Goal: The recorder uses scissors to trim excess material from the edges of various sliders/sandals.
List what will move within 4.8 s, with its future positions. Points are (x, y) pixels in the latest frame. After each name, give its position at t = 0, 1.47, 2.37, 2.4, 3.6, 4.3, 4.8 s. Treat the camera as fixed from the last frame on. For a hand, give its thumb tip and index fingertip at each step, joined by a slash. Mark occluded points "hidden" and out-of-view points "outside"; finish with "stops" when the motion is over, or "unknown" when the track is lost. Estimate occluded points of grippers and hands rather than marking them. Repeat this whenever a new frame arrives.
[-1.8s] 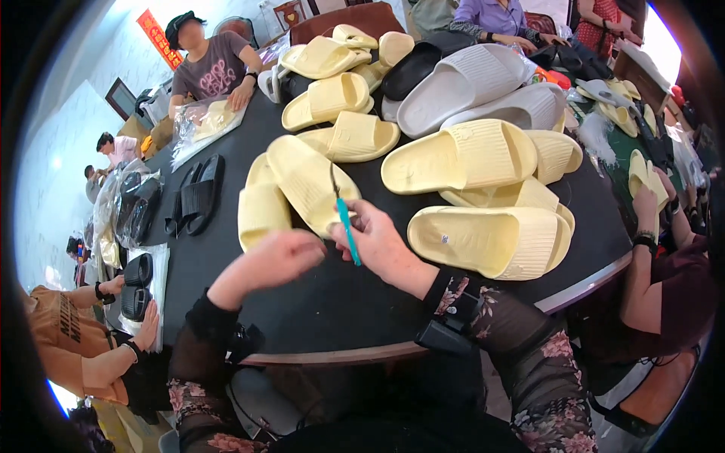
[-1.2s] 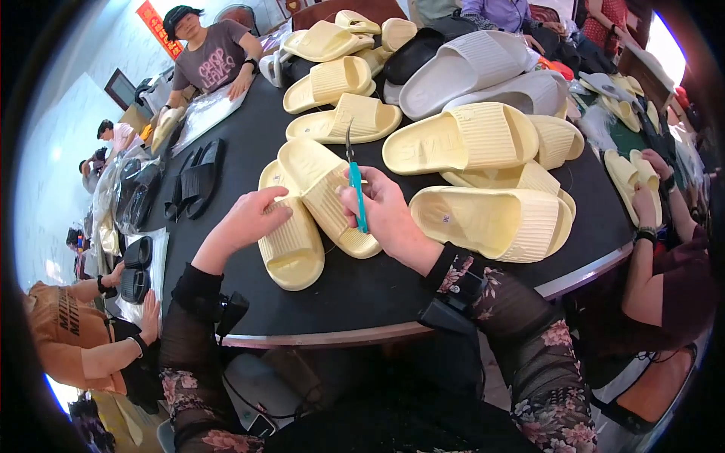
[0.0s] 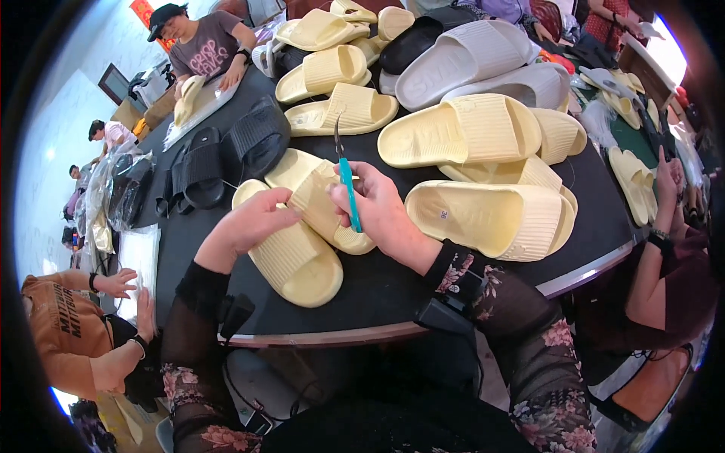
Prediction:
teal-handled scissors: (346, 174) (303, 243) (310, 243) (310, 243) (312, 235) (310, 223) (310, 220)
pair of yellow slides: (304, 223) (211, 225) (226, 232) (226, 232) (232, 229) (236, 229) (242, 222)
left hand: (299, 214)/(305, 212) (201, 241)/(189, 219) (227, 250)/(207, 224) (227, 250)/(207, 225) (248, 257)/(223, 226) (250, 258)/(229, 228) (239, 252)/(232, 227)
right hand: (330, 188)/(337, 172) (310, 275)/(309, 233) (317, 263)/(317, 232) (317, 263)/(317, 232) (318, 259)/(320, 226) (319, 244)/(321, 210) (318, 246)/(317, 207)

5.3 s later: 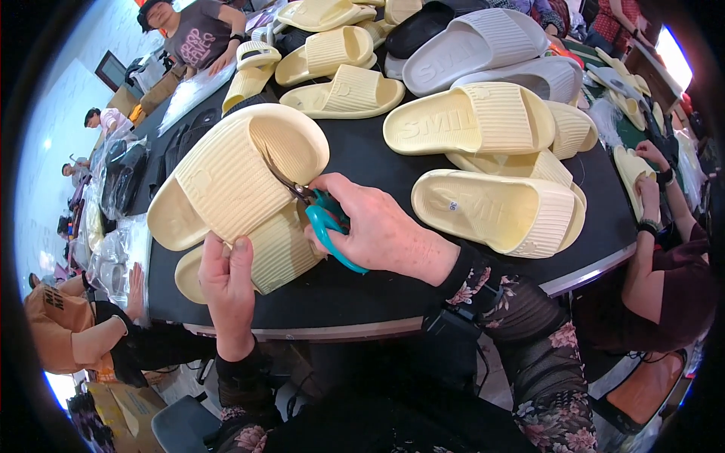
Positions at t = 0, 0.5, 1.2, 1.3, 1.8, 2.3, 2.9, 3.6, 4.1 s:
teal-handled scissors: (312, 202) (312, 196) (319, 193) (319, 193) (321, 187) (330, 187) (323, 195) (334, 181) (336, 187)
pair of yellow slides: (245, 206) (244, 207) (241, 204) (240, 205) (242, 201) (231, 205) (209, 217) (210, 231) (214, 235)
left hand: (239, 240)/(235, 212) (236, 239)/(232, 213) (242, 238)/(240, 217) (244, 240)/(241, 218) (241, 234)/(240, 215) (202, 234)/(198, 208) (209, 248)/(195, 216) (237, 260)/(210, 222) (237, 259)/(215, 221)
right hand: (316, 231)/(320, 192) (316, 226)/(319, 187) (319, 223)/(325, 180) (318, 223)/(324, 180) (324, 217)/(329, 178) (324, 214)/(328, 173) (343, 215)/(325, 170) (356, 197)/(341, 157) (359, 195)/(344, 167)

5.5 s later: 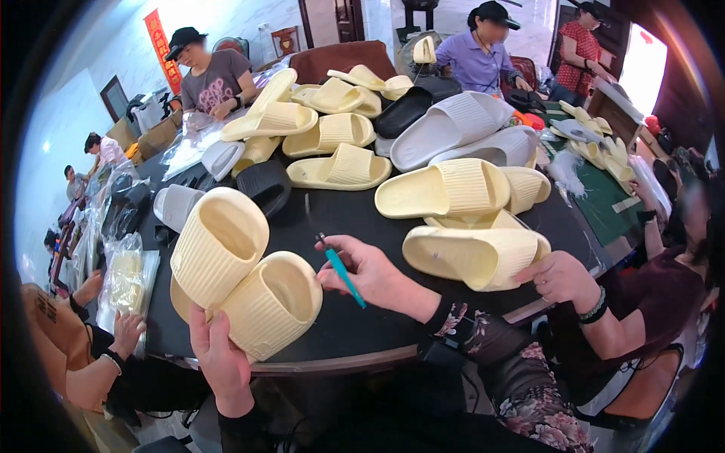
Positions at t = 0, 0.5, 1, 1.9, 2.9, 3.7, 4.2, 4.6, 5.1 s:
teal-handled scissors: (334, 258) (344, 277) (369, 276) (409, 273) (377, 205) (377, 205) (355, 245) (346, 261) (350, 264)
pair of yellow slides: (241, 277) (267, 295) (408, 223) (495, 224) stops
pair of black slides: (258, 188) (258, 188) (258, 188) (258, 188) (255, 228) (319, 256) (267, 224) (259, 226) (265, 226)
left hand: (219, 313)/(209, 287) (242, 328)/(235, 299) (407, 242)/(402, 206) (375, 190)/(369, 171) (345, 254)/(340, 243) (321, 259)/(322, 252) (265, 240)/(257, 224) (259, 248)/(239, 229) (270, 259)/(245, 230)
right hand: (322, 275)/(319, 246) (331, 294)/(331, 267) (403, 284)/(404, 255) (398, 283)/(395, 270) (364, 219)/(360, 200) (368, 209)/(361, 206) (345, 278)/(339, 240) (345, 292)/(344, 254) (350, 286)/(352, 253)

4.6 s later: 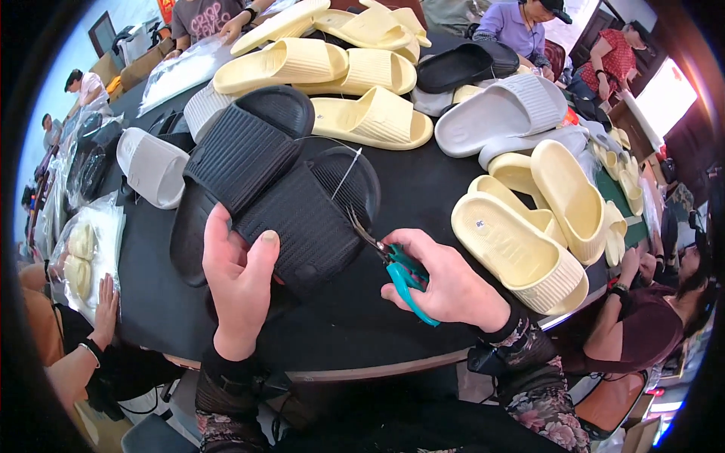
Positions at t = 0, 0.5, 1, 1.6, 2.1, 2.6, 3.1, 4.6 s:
teal-handled scissors: (391, 256) (394, 258) (395, 261) (407, 247) (411, 243) (417, 245) (421, 242) (438, 234)
pair of black slides: (272, 202) (283, 207) (284, 208) (286, 208) (302, 210) (311, 207) stops
left hand: (266, 230)/(234, 195) (284, 249)/(246, 202) (292, 262)/(253, 210) (300, 269)/(267, 212) (309, 279)/(297, 223) (305, 283)/(303, 231) (306, 289)/(305, 238) (316, 301)/(318, 254)
right hand: (386, 297)/(387, 244) (391, 288)/(399, 245) (390, 286)/(397, 245) (393, 276)/(405, 232) (399, 270)/(412, 226) (404, 274)/(421, 226) (405, 271)/(422, 225) (417, 262)/(437, 215)

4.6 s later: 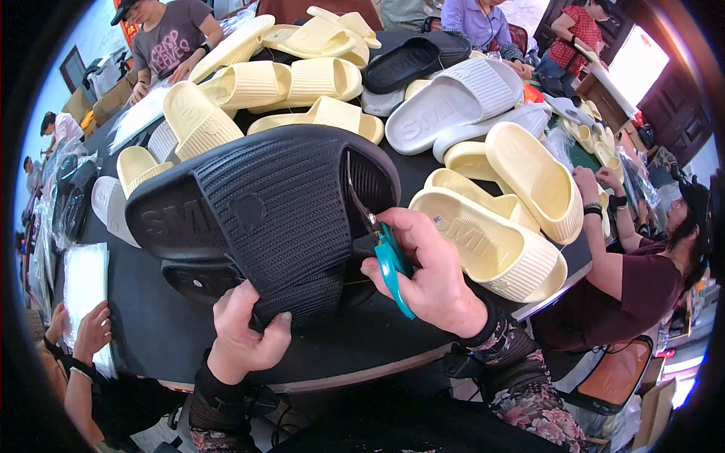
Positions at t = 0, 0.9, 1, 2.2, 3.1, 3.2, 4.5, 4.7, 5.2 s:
teal-handled scissors: (383, 238) (388, 225) (385, 225) (423, 223) (375, 236) (360, 235) (352, 232) (346, 235) (364, 233)
pair of black slides: (266, 230) (261, 217) (259, 217) (408, 64) stops
pair of yellow slides: (177, 136) (177, 136) (177, 136) (177, 136) (243, 172) (230, 176) (322, 233) (342, 258) (291, 255)
left hand: (277, 315)/(270, 271) (261, 288)/(244, 237) (260, 286)/(241, 235) (305, 97)/(296, 71) (214, 165)/(215, 143) (217, 168)/(220, 146) (260, 206)/(262, 193) (272, 243)/(273, 213) (265, 245)/(259, 216)
right hand: (365, 268)/(380, 218) (368, 246)/(379, 205) (365, 248)/(377, 208) (398, 247)/(411, 200) (351, 244)/(368, 203) (349, 244)/(368, 201) (344, 252)/(359, 213) stops

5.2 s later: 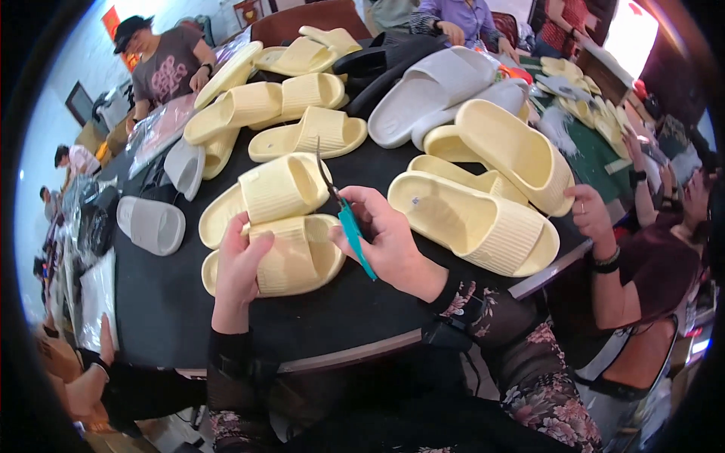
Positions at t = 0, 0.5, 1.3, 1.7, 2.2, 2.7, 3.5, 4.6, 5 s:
teal-handled scissors: (346, 215) (329, 245) (328, 250) (330, 248) (331, 245) (332, 243) (332, 241) (337, 225) (339, 220)
pair of yellow slides: (272, 226) (236, 220) (232, 210) (241, 212) (241, 213) (238, 209) (241, 210) (258, 210) (265, 212)
left hand: (268, 235)/(263, 214) (231, 228)/(221, 206) (221, 226)/(207, 205) (235, 230)/(217, 204) (236, 234)/(216, 204) (240, 235)/(215, 206) (252, 243)/(223, 207) (259, 247)/(248, 214) (266, 252)/(257, 220)
right hand: (328, 235)/(338, 198) (324, 270)/(325, 232) (328, 278)/(329, 241) (326, 274)/(330, 237) (330, 268)/(331, 233) (332, 265)/(332, 229) (331, 264)/(335, 228) (336, 250)/(343, 212) (337, 245)/(345, 208)

